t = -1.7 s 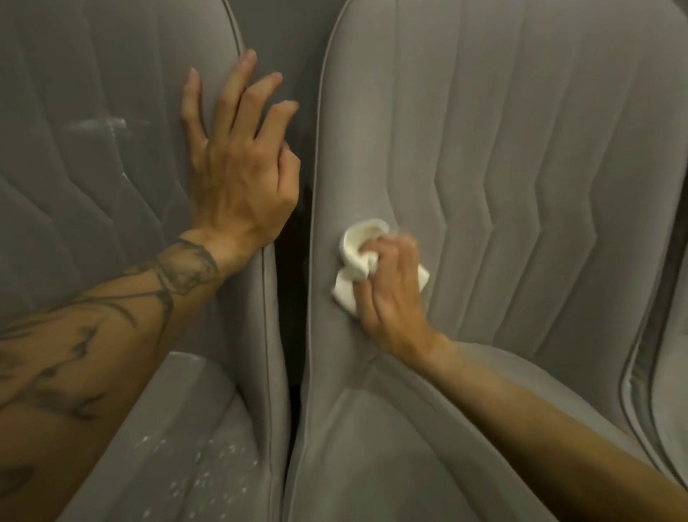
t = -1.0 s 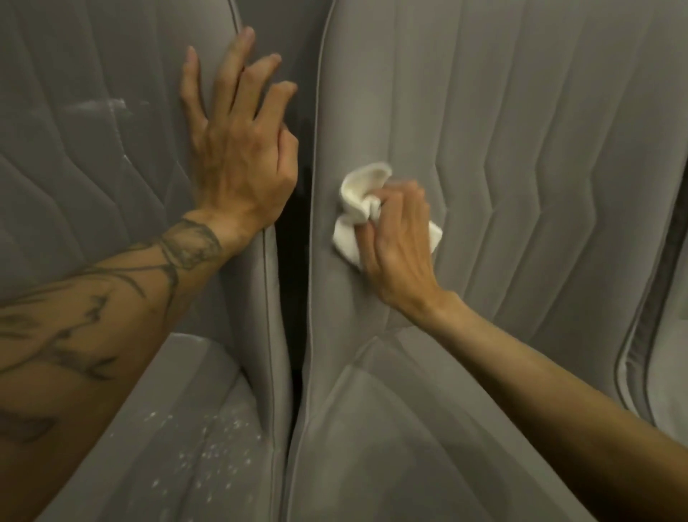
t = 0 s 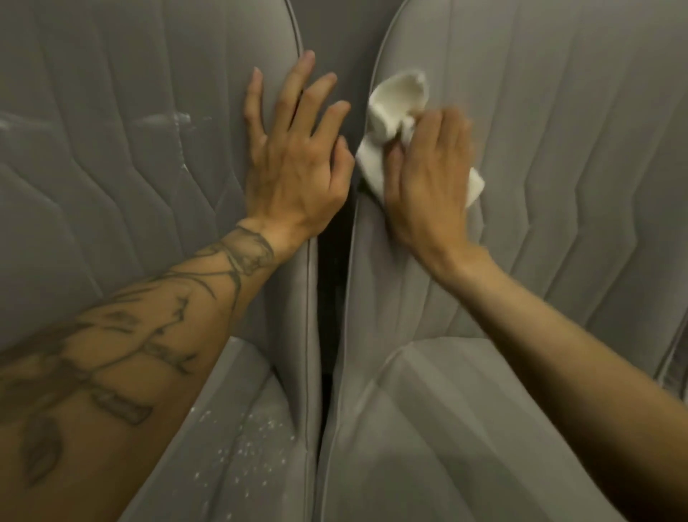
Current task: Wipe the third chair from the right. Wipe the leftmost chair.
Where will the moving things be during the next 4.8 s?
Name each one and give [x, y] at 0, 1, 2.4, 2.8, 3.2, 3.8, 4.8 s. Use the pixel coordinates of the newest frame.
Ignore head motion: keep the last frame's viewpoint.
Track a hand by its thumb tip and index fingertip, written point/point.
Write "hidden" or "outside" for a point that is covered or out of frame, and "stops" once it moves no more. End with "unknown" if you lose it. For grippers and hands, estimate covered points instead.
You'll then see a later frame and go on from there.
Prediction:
white cleaning cloth: [403, 140] [360, 427] [255, 440] [249, 417] [251, 400] [129, 425] [117, 377]
left hand: [337, 140]/[336, 108] [304, 402]/[299, 340] outside outside outside outside outside
right hand: [400, 142]/[411, 138] [346, 423]/[355, 418] [250, 431]/[272, 428] [242, 401]/[266, 403] [243, 387]/[265, 389] [117, 414]/[141, 417] [103, 367]/[129, 363]

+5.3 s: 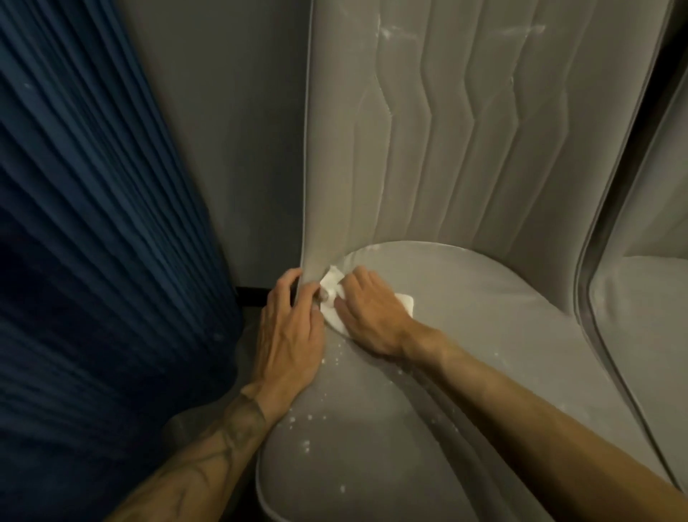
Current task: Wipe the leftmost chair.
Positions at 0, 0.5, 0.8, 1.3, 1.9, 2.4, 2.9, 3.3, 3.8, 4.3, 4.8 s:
white cleaning cloth: [349, 301] [352, 334] [364, 352] [436, 350] [526, 320] [524, 380] [519, 443] [507, 443] [530, 403] [464, 357] [387, 377]
right hand: [338, 296]/[349, 298] [346, 327]/[359, 328] [354, 346]/[366, 348] [428, 343]/[440, 349] [530, 307]/[538, 312] [519, 373]/[526, 381] [516, 430]/[519, 436] [507, 435]/[514, 448] [542, 388]/[540, 394] [466, 345]/[470, 346] [381, 370]/[388, 375]

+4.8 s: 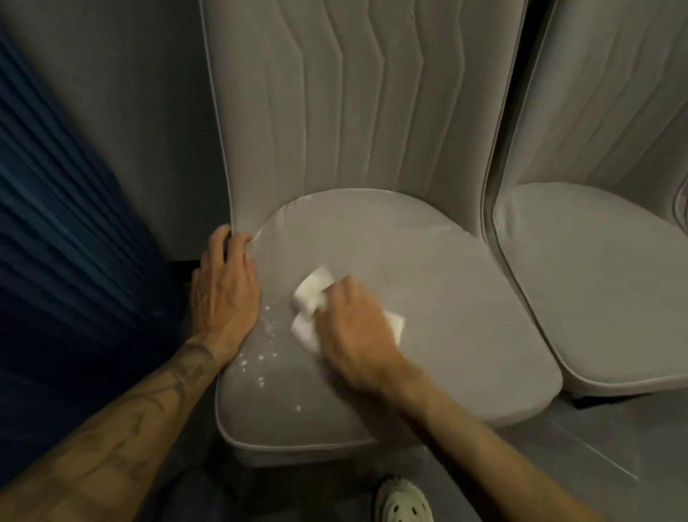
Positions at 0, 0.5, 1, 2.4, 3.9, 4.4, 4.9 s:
white cleaning cloth: [328, 312] [294, 314] [281, 299] [242, 332] [244, 415] [307, 405] [236, 417]
left hand: [247, 255]/[245, 244] [243, 252]/[243, 241] [249, 220]/[248, 209] [242, 204]/[244, 160] [244, 258]/[249, 235] stops
right hand: [321, 306]/[329, 311] [286, 311]/[297, 313] [270, 295]/[284, 295] [230, 325]/[246, 325] [231, 411]/[248, 403] [294, 399]/[309, 402] [227, 417]/[242, 415]

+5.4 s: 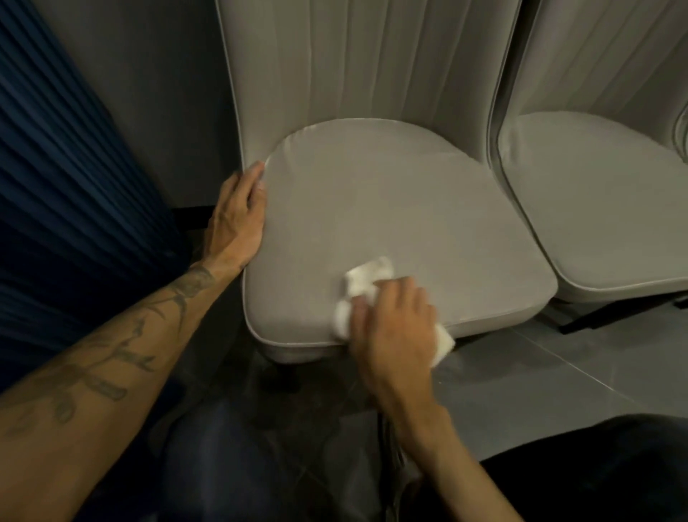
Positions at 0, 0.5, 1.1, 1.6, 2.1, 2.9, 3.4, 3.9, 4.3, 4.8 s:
white cleaning cloth: [378, 308] [462, 290] [454, 214] [412, 144] [409, 137] [389, 133] [326, 137] [303, 149] [298, 153] [283, 185]
left hand: [259, 185]/[258, 165] [258, 183]/[256, 164] [257, 182]/[255, 162] [274, 176]/[262, 164] [279, 179]/[263, 166] [271, 188]/[258, 170] [273, 189]/[260, 172] [276, 198]/[254, 172] [276, 200]/[241, 172] [266, 207]/[243, 178]
right hand: [366, 298]/[378, 303] [453, 276]/[462, 283] [449, 204]/[463, 211] [411, 145]/[415, 144] [408, 131]/[410, 131] [386, 127]/[389, 126] [317, 130]/[321, 131] [294, 143]/[296, 147] [288, 146]/[289, 146] [273, 185]/[272, 181]

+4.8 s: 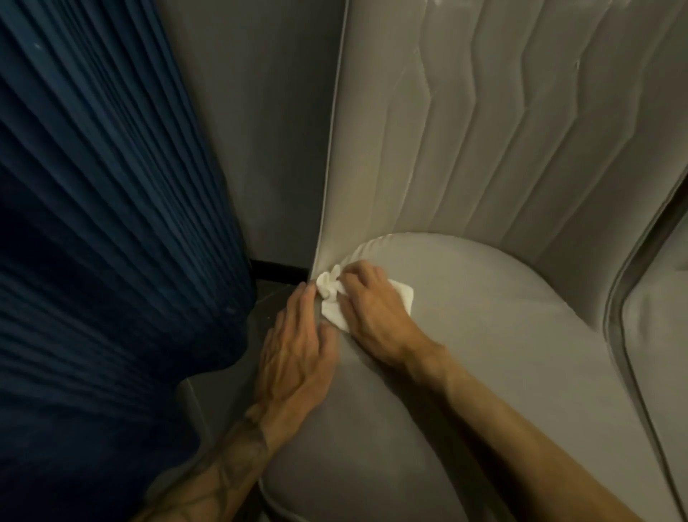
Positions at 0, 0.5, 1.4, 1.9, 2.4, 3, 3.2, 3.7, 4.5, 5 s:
white cleaning cloth: [350, 297] [385, 322] [357, 319] [373, 254] outside outside outside outside outside [579, 46]
left hand: [325, 323]/[314, 282] [323, 321]/[314, 281] [317, 305]/[315, 282] [338, 246]/[333, 215] outside outside outside outside [390, 7]/outside [391, 8]/outside
right hand: [341, 297]/[341, 289] [374, 322]/[370, 304] [338, 318]/[339, 300] [369, 241]/[368, 238] outside outside outside outside outside [569, 38]/[595, 20]

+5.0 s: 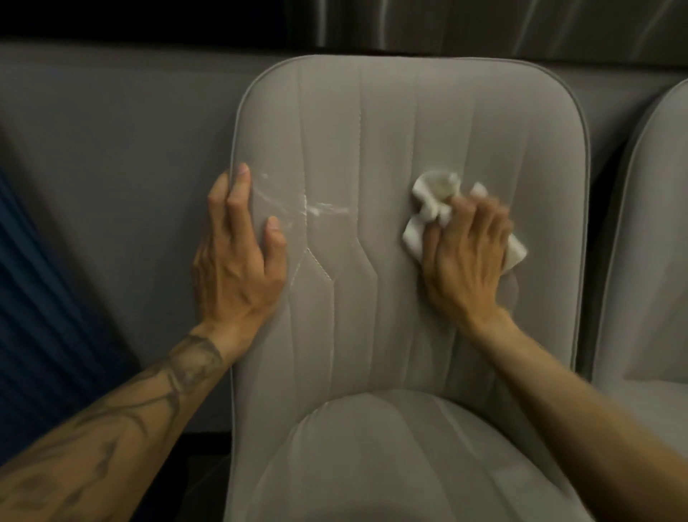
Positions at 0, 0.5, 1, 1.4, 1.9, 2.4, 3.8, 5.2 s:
white cleaning cloth: [449, 224] [425, 341] [430, 308] [395, 232] [389, 139] [343, 141] [337, 339] [276, 108]
left hand: [270, 219]/[241, 169] [270, 218]/[241, 169] [268, 217]/[238, 166] [269, 217]/[238, 166] [267, 218]/[236, 168] [263, 219]/[236, 172] [254, 222]/[232, 172] [248, 401]/[212, 351]
right hand: [438, 219]/[454, 204] [410, 340]/[418, 320] [416, 307]/[420, 283] [377, 231]/[384, 215] [376, 128]/[389, 127] [332, 141]/[344, 135] [324, 340]/[323, 320] [258, 104]/[280, 101]

